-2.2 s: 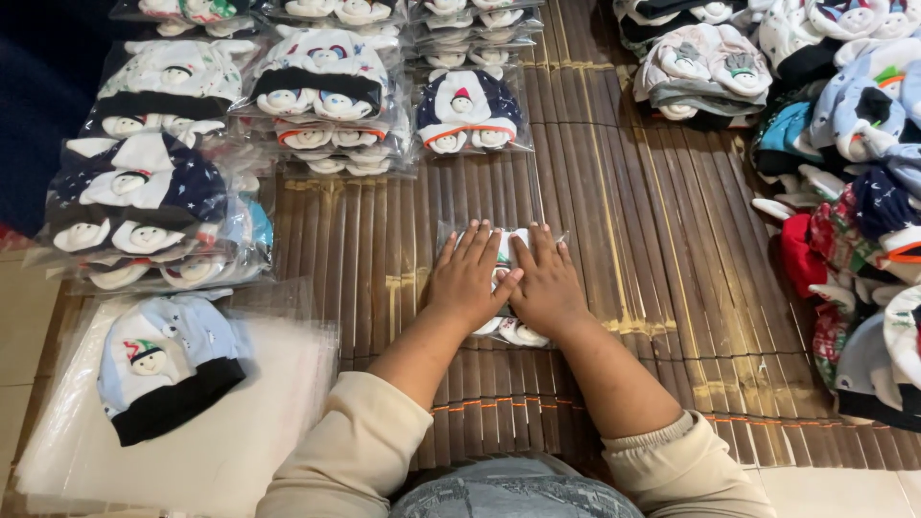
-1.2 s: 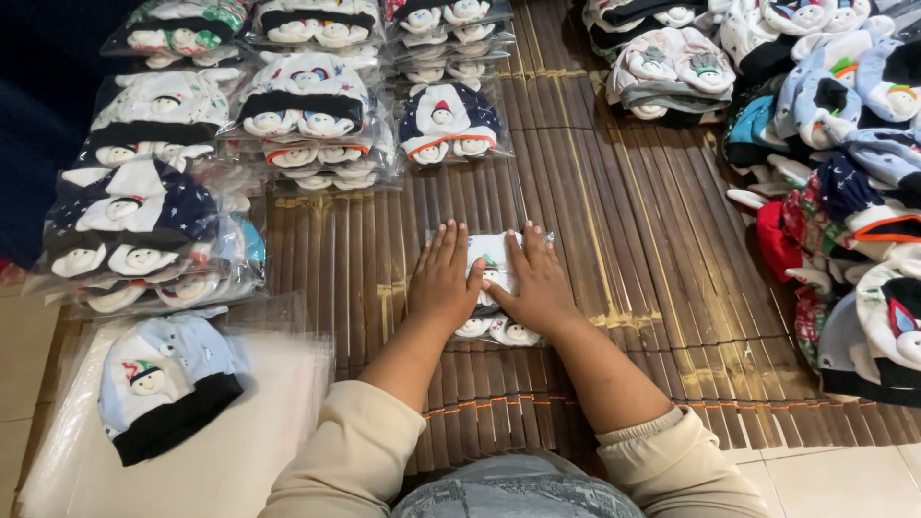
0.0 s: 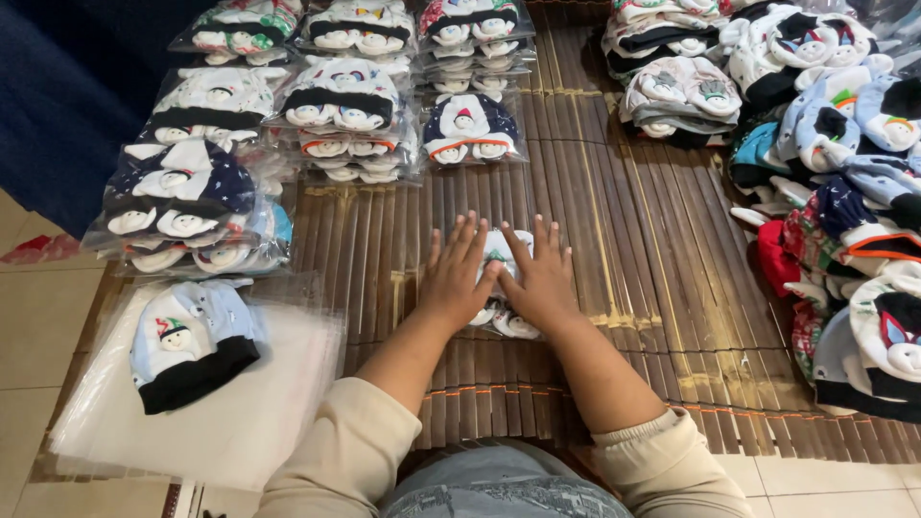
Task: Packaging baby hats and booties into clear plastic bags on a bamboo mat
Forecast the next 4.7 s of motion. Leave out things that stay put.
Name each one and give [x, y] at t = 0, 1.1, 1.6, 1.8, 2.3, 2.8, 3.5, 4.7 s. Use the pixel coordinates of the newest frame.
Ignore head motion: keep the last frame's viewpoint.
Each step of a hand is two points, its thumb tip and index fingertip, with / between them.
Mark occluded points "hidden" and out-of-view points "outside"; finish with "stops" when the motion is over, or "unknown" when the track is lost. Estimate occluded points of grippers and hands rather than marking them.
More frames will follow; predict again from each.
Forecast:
bagged white hat and booties set: [501, 279] [495, 284] [495, 286] [492, 283] [497, 273] [501, 261] [481, 290] [487, 290]
left hand: [495, 266]/[481, 222] [501, 283]/[488, 243] [496, 276]/[475, 235] [459, 260]/[466, 234] [402, 244]/[438, 228] [433, 233]/[486, 265] [449, 288]/[457, 289] [436, 305]/[437, 285]
right hand: [496, 269]/[505, 226] [491, 276]/[497, 244] [497, 278]/[503, 239] [487, 312]/[485, 273] [490, 325]/[483, 282] [493, 313]/[492, 268] [489, 342]/[486, 296] [535, 300]/[535, 295]

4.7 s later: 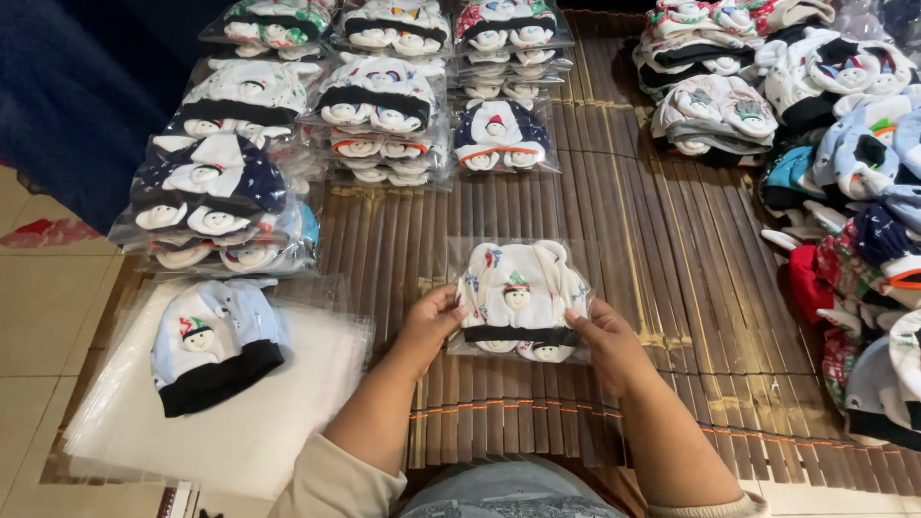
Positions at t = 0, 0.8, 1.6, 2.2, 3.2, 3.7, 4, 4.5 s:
bagged white hat and booties set: [518, 299] [526, 138] [509, 121] [509, 124] [507, 133] stops
pink eared hat with grey brim: [715, 114] [715, 114] [715, 114] [715, 114] [715, 114] [709, 113] [705, 112] [728, 69]
left hand: [466, 312]/[466, 291] [471, 312]/[467, 276] [472, 311]/[466, 267] [473, 310]/[467, 267] [470, 315]/[467, 271] stops
right hand: [569, 312]/[567, 306] [569, 135]/[575, 143] [473, 124]/[491, 89] [465, 142]/[481, 109] [720, 152]/[713, 101] [721, 137]/[707, 117] [729, 130]/[718, 120] [755, 82]/[755, 74]

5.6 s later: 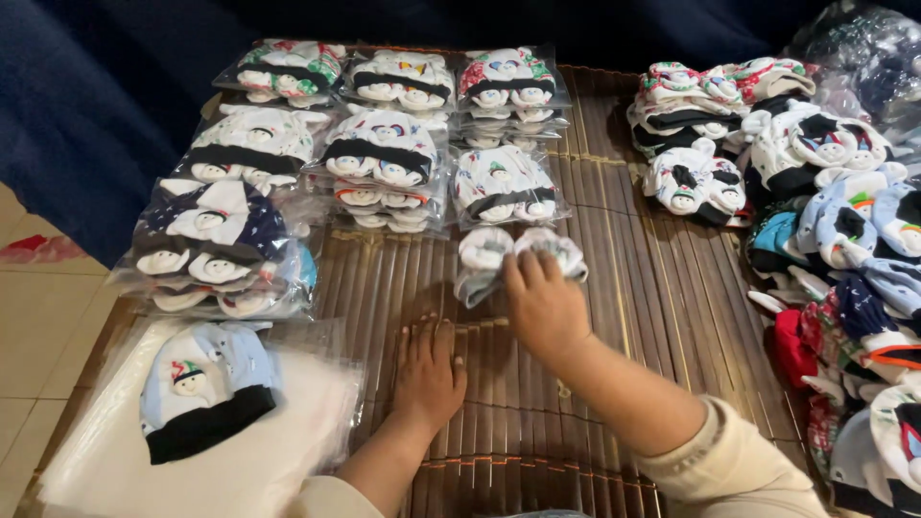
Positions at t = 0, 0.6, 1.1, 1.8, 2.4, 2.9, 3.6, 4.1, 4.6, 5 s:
pink eared hat with grey brim: [515, 270] [499, 341] [501, 343] [501, 343] [501, 343] [509, 340] [513, 301] [520, 303] [527, 296] [525, 295]
pink snowman bootie: [547, 255] [530, 340] [572, 338] [585, 321] [584, 322] [590, 319] [564, 320] [527, 342] [543, 335] [539, 334]
pink snowman bootie: [485, 250] [469, 347] [438, 327] [430, 318] stops
left hand: [456, 360]/[446, 319] [467, 379]/[490, 345] [426, 342]/[424, 322] [432, 363]/[436, 333] [505, 387]/[516, 339] [503, 379]/[515, 349] [516, 323]/[524, 304] [511, 318]/[523, 301] [531, 333]/[545, 301] [507, 336]/[528, 302]
right hand: [511, 286]/[514, 250] [528, 394]/[520, 351] [587, 347]/[584, 339] [570, 362]/[571, 333] [575, 360]/[571, 337] [594, 350]/[592, 336] [570, 358]/[572, 330] [533, 372]/[521, 343] [537, 354]/[531, 333] [542, 349]/[536, 323]

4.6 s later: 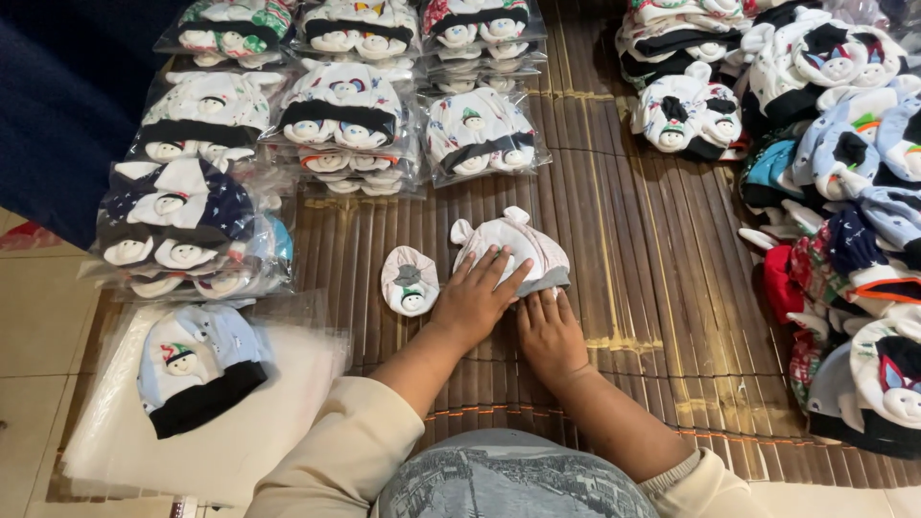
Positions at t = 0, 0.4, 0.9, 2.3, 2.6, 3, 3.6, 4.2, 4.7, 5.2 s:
pink eared hat with grey brim: [508, 258] [506, 256] [501, 256] [466, 266] [466, 266] [466, 266] [483, 270] [507, 270] [496, 266] [492, 265]
pink snowman bootie: [409, 281] [409, 281] [409, 281] [410, 276] [419, 272] [481, 239] [593, 273] [488, 287] [482, 295] [482, 298]
left hand: [518, 294]/[531, 260] [495, 298]/[513, 262] [481, 293]/[502, 264] [494, 293]/[487, 265] [504, 318]/[502, 275] [481, 298]/[492, 274] [478, 296]/[475, 283] [472, 291]/[465, 296] [461, 288]/[462, 287] [463, 284]/[467, 281]
right hand: [525, 315]/[519, 294] [530, 310]/[522, 284] [539, 312]/[527, 287] [408, 296]/[399, 272] [427, 293]/[417, 271] [504, 243]/[494, 229] [608, 283]/[614, 262] [499, 313]/[483, 282] [484, 332]/[462, 299] [483, 331]/[463, 298]

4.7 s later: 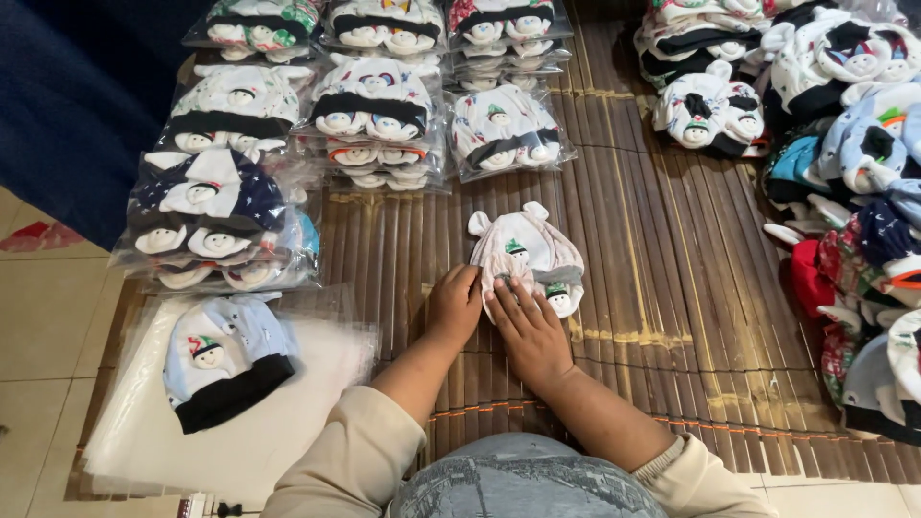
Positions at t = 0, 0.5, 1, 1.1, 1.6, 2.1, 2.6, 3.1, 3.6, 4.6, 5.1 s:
pink eared hat with grey brim: [525, 250] [524, 248] [524, 244] [522, 245] [515, 244] [510, 241] [512, 245] [517, 253] [513, 251] [541, 274] [529, 273]
pink snowman bootie: [560, 298] [560, 298] [560, 298] [560, 298] [560, 298] [560, 298] [560, 298] [560, 298] [560, 298] [547, 330] [545, 330]
pink snowman bootie: [504, 285] [501, 289] [506, 288] [503, 291] [504, 286] [506, 291] [507, 295] [492, 306] [493, 301] [504, 316] [509, 323]
left hand: [480, 280]/[481, 278] [484, 275]/[487, 272] [482, 277]/[488, 269] [482, 278]/[489, 269] [486, 283]/[491, 272] [486, 281]/[493, 271] [482, 289]/[484, 268] [473, 292]/[478, 277] [469, 298]/[462, 276] [529, 284]/[533, 245] [523, 291]/[506, 240]
right hand: [505, 322]/[485, 288] [502, 322]/[483, 288] [501, 309]/[494, 277] [492, 311]/[493, 282] [489, 300]/[493, 285] [483, 305]/[494, 288] [521, 308]/[514, 286] [497, 315]/[494, 309] [556, 292]/[561, 273] [538, 275]/[541, 248] [532, 281]/[530, 246]

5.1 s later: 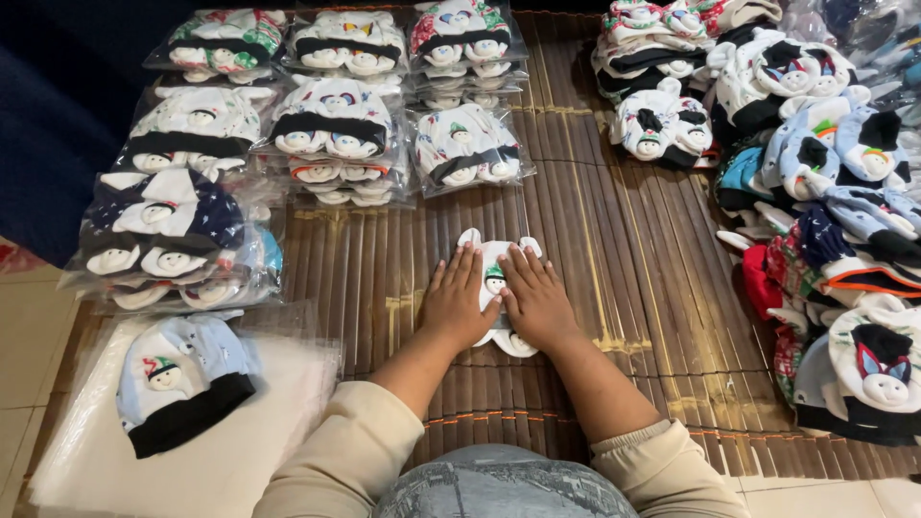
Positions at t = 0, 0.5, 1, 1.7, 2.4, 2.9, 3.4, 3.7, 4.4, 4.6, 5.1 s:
clear plastic bag: hidden hidden [214, 432] [225, 406] [321, 363] [431, 285] [439, 282] [433, 280] [386, 317] [386, 315] [376, 302]
left hand: [495, 303]/[477, 253] [465, 353]/[428, 300] [316, 432]/[289, 383] [307, 384]/[291, 347] [286, 382]/[251, 353] [292, 384]/[246, 357] [295, 379]/[249, 352] [296, 378]/[248, 352] [390, 348]/[369, 310] [421, 338]/[404, 302] [421, 338]/[410, 310]
right hand: [504, 293]/[501, 259] [493, 298]/[507, 253] [497, 289]/[512, 254] [333, 386]/[313, 334] [404, 318]/[388, 324] [512, 267]/[494, 271] [521, 273]/[504, 275] [523, 272]/[506, 270] [480, 366]/[469, 325] [502, 349]/[485, 317] [530, 316]/[554, 306]

